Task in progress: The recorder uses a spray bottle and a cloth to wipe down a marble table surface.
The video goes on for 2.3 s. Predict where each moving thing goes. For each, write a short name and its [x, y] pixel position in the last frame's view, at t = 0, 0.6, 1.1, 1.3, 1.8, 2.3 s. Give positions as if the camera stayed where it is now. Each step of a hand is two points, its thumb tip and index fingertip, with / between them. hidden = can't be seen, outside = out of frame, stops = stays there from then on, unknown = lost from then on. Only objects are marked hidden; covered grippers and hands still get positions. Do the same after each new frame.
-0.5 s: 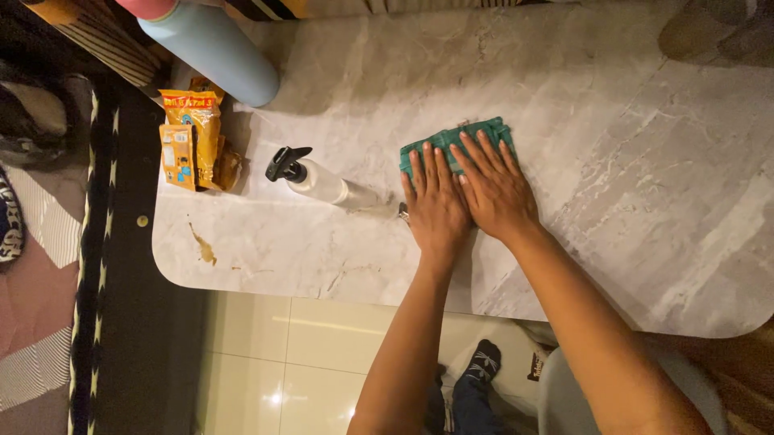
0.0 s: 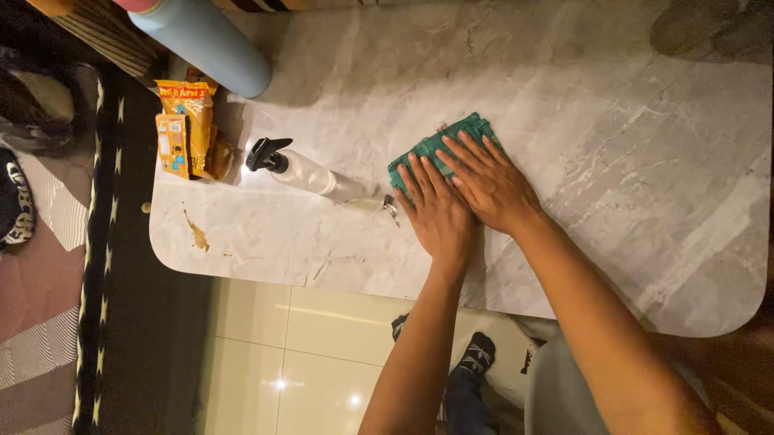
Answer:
teal cleaning cloth: [445, 153] [464, 157] [493, 164] [505, 168] [538, 172] [561, 177]
left hand: [452, 180]/[423, 157] [470, 183]/[440, 159] [497, 191]/[468, 162] [509, 197]/[481, 167] [540, 202]/[515, 167] [552, 205]/[538, 165]
right hand: [455, 179]/[442, 149] [472, 182]/[462, 150] [500, 193]/[491, 158] [512, 197]/[504, 162] [544, 203]/[541, 166] [559, 207]/[565, 171]

